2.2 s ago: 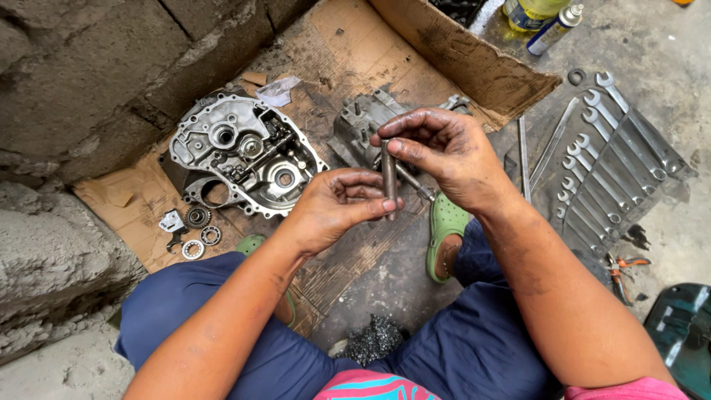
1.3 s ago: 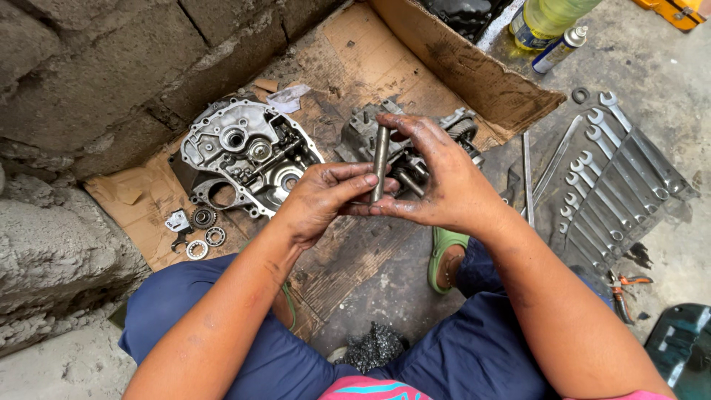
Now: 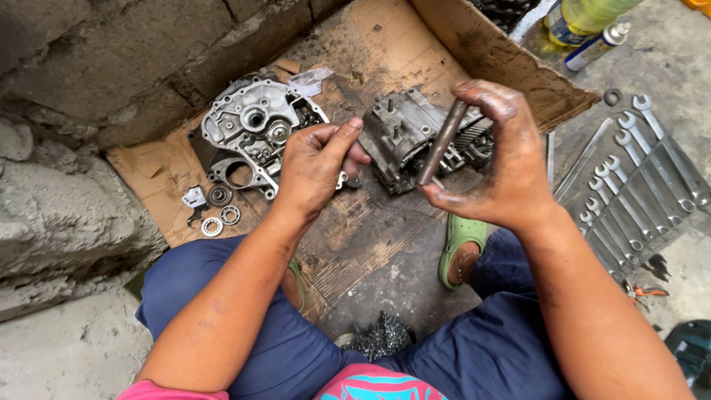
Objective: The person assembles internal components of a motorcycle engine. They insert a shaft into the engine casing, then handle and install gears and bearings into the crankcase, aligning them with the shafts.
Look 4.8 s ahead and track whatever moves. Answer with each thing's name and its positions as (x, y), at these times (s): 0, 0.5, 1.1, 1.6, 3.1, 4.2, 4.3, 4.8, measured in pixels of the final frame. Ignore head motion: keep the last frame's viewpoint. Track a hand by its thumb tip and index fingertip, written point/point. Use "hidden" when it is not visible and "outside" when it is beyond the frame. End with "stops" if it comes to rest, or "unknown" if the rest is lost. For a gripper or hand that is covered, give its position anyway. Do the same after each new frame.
short steel shaft: (442, 142) (440, 150) (400, 141) (395, 152) (397, 152) (352, 157) (355, 153) (341, 124)
left hand: (357, 123)/(366, 146) (320, 131)/(319, 130) (392, 159)/(391, 138) (398, 167)/(389, 145) (391, 159)/(398, 146) (348, 164)/(354, 149) (350, 161)/(356, 146) (335, 133)/(343, 116)
right hand: (427, 181)/(465, 97) (429, 189)/(461, 104) (395, 183)/(410, 97) (392, 198)/(402, 107) (489, 159)/(520, 83) (562, 164)/(587, 129) (546, 158)/(568, 124) (483, 142)/(497, 111)

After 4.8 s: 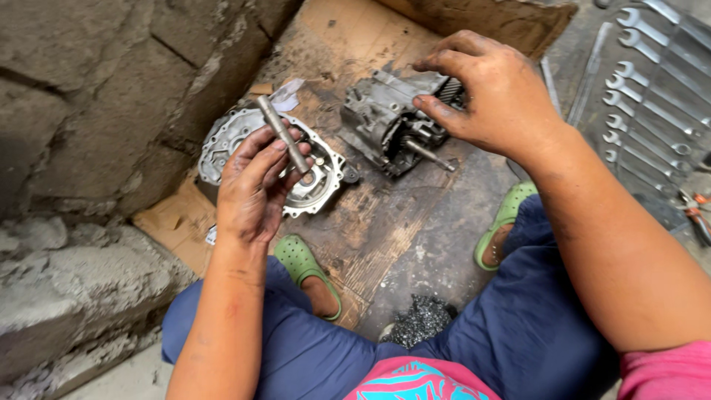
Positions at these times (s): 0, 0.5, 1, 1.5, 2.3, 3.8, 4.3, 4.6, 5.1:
short steel shaft: (283, 134) (283, 140) (354, 154) (367, 166) (362, 167) (207, 209) (203, 164) (210, 131) (221, 130)
left hand: (278, 145)/(284, 126) (285, 150)/(290, 136) (349, 162)/(363, 142) (363, 173)/(380, 149) (354, 171)/(360, 156) (214, 204)/(208, 197) (223, 162)/(211, 161) (225, 135)/(216, 132) (233, 136)/(225, 131)
right hand: (419, 104)/(423, 70) (401, 127)/(398, 71) (372, 204)/(354, 99) (375, 211)/(361, 118) (373, 203)/(357, 122) (310, 153)/(295, 103) (353, 127)/(361, 117) (358, 127)/(366, 126) (360, 129)/(366, 128)

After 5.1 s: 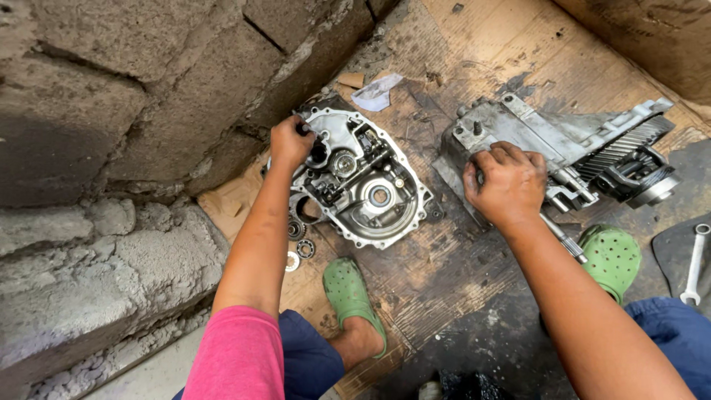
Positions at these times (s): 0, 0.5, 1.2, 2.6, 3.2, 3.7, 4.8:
short steel shaft: (302, 128) (310, 122) hidden (324, 129) stops
cylindrical roller bearing: (291, 261) (291, 261) (291, 261) (291, 261) (296, 265) (280, 266) (430, 197)
left hand: (314, 130)/(306, 121) (318, 127)/(314, 116) (328, 119)/(318, 127) (272, 282)/(264, 278) (304, 273)/(292, 252) (288, 261)/(281, 257) (416, 194)/(412, 194)
right hand: (471, 164)/(479, 164) (472, 165)/(479, 163) (471, 169)/(479, 166) (497, 166)/(498, 164) (511, 172)/(510, 169) (487, 162)/(493, 160) (537, 232)/(525, 229)

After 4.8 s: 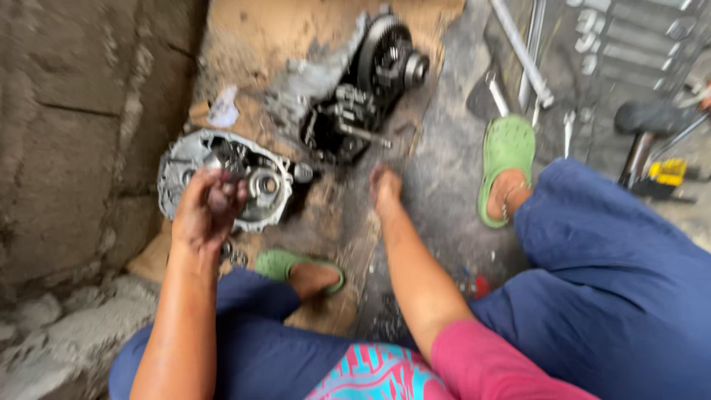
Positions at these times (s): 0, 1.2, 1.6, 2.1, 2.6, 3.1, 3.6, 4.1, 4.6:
cylindrical roller bearing: (226, 167) (252, 136) (233, 148) (222, 158) (223, 157) (228, 156) (227, 164) (219, 154) (227, 152)
splined gearbox input shaft: (364, 134) (362, 137) (357, 138) (354, 135) stops
left hand: (215, 170)/(217, 172) (242, 138)/(248, 134) (224, 152)/(228, 148) (214, 165)/(218, 158) (215, 161)/(217, 156) (221, 161)/(221, 156) (220, 168)/(220, 163) (212, 160)/(214, 151) (219, 157)/(220, 146)
right hand: (378, 154)/(369, 157) (406, 137)/(394, 150) (366, 149)/(377, 146) (360, 144)/(378, 144) (344, 141)/(371, 142) (357, 142)/(375, 142) (355, 144)/(374, 152) (356, 137)/(378, 145) (363, 144)/(380, 140)

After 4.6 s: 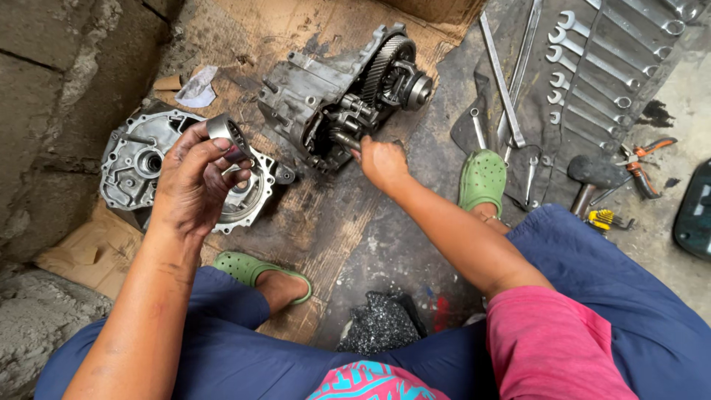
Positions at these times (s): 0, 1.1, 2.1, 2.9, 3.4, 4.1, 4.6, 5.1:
cylindrical roller bearing: (229, 139) (229, 145) (219, 145) (217, 150) (231, 149) (236, 152) (220, 166) (221, 185)
splined gearbox input shaft: (351, 142) (352, 143) (349, 144) (363, 150) stops
left hand: (220, 143)/(220, 131) (220, 149)/(223, 135) (213, 150)/(215, 135) (210, 153)/(210, 138) (227, 155)/(228, 138) (229, 154)/(234, 142) (211, 170)/(216, 158) (213, 188)/(219, 172)
right hand: (353, 152)/(369, 151) (353, 153)/(369, 148) (352, 148)/(367, 155) (413, 104)/(409, 92) (427, 91)/(393, 60) (402, 119)/(380, 82) (418, 110)/(394, 71) (423, 100)/(397, 64)

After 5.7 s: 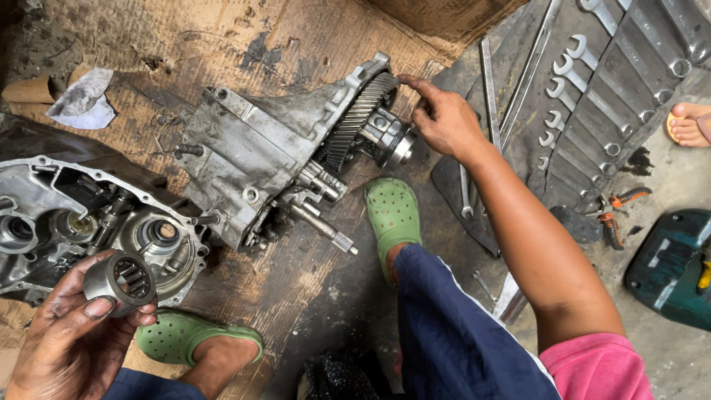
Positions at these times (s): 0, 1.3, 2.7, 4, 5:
cylindrical roller bearing: (120, 284) (127, 297) (138, 280) (126, 324) (127, 308)
left hand: (104, 297)/(119, 259) (108, 317)/(123, 270) (122, 297)/(137, 255) (104, 344)/(123, 296) (107, 326)/(129, 284)
right hand: (418, 115)/(401, 74) (386, 169)/(357, 131) (385, 159)/(357, 116) (388, 152)/(358, 114) (408, 122)/(387, 89)

